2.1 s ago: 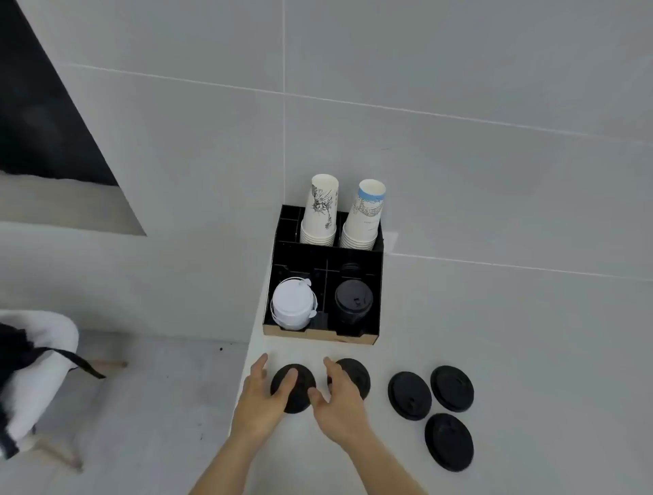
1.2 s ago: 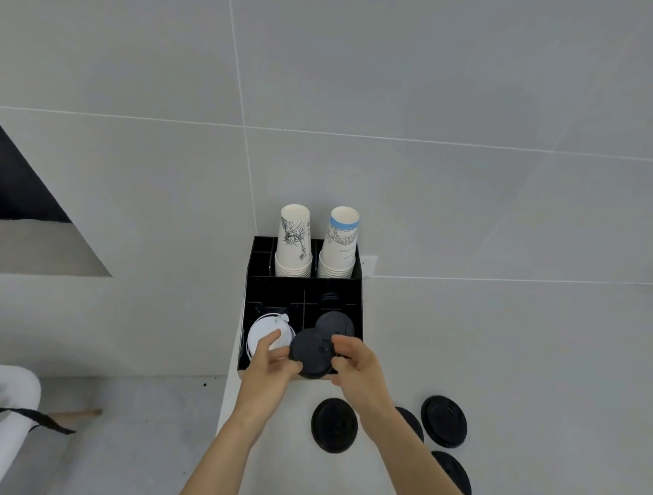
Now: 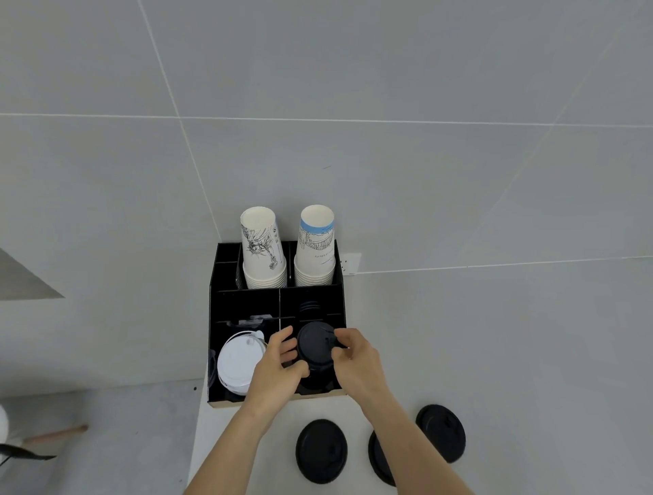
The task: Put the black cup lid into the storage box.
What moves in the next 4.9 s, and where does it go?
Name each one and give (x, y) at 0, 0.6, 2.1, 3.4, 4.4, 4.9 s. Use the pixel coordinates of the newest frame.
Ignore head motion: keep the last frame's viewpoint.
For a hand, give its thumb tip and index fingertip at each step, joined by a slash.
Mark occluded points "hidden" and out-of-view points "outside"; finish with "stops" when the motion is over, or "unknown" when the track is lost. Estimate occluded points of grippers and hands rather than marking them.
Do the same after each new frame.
black cup lid: (321, 450) (321, 450) (316, 340) (318, 343) (318, 343) hidden
black cup lid: (380, 459) (380, 459) (380, 459) (380, 459) (344, 366) (315, 339)
left hand: (302, 372)/(293, 329) (296, 439)/(295, 407) (305, 366)/(296, 327) (351, 463)/(350, 430) (325, 389)/(321, 346) (304, 363)/(295, 325)
right hand: (338, 351)/(334, 331) (361, 434)/(356, 418) (334, 346)/(331, 326) (415, 435)/(414, 416) (372, 355)/(365, 336) (339, 340)/(332, 322)

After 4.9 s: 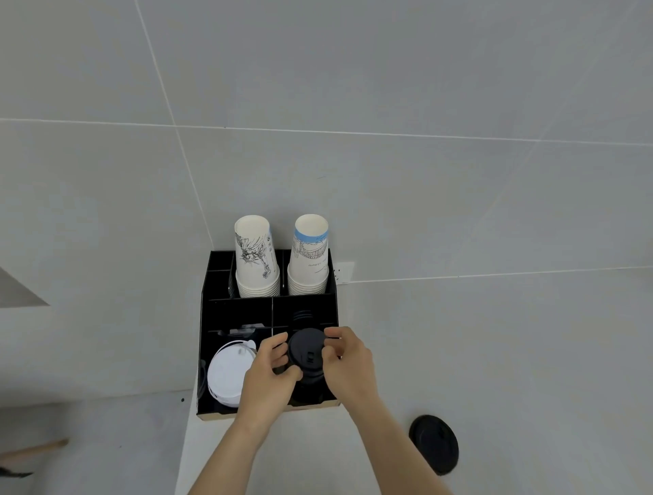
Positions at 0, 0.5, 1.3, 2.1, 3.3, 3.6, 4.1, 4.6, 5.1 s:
black cup lid: (308, 349) (306, 351) (351, 363) (351, 363) hidden hidden hidden hidden hidden
black cup lid: (434, 444) (434, 444) (434, 444) (434, 435) (307, 351) stops
left hand: (296, 373)/(288, 335) (293, 381)/(285, 342) (411, 458)/(403, 416) (449, 465)/(432, 421) (294, 374)/(285, 338) (295, 382)/(286, 344) (295, 382)/(284, 344) (305, 401)/(295, 363) (404, 484)/(386, 442)
right hand: (332, 350)/(325, 331) (333, 353)/(325, 338) (464, 446)/(472, 426) (463, 446)/(463, 425) (337, 349)/(326, 336) (335, 353)/(323, 340) (336, 353)/(326, 339) (379, 378)/(373, 361) (442, 472)/(456, 452)

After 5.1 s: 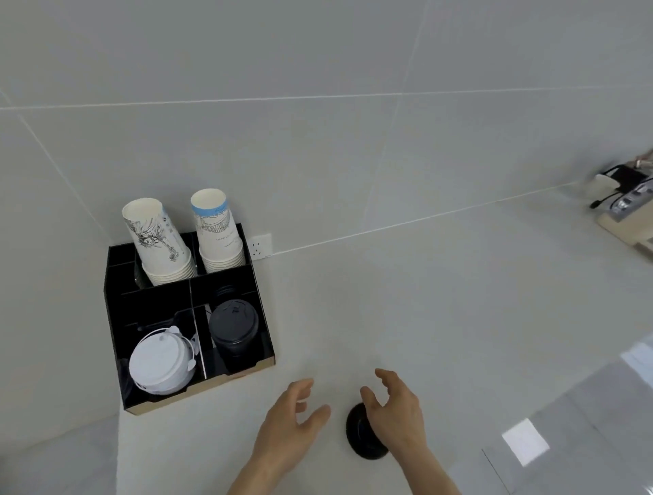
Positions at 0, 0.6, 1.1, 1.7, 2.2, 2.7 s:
black cup lid: (365, 432) (367, 427) (317, 355) (231, 301) (219, 309) (224, 314)
left hand: (329, 404)/(314, 378) (364, 452)/(349, 407) (308, 375)/(298, 336) (224, 327)/(209, 292) (212, 334)/(199, 304) (229, 333)/(210, 305)
right hand: (363, 387)/(375, 369) (379, 424)/(388, 402) (338, 356)/(340, 333) (261, 302)/(256, 284) (246, 311)/(242, 295) (238, 326)/(241, 300)

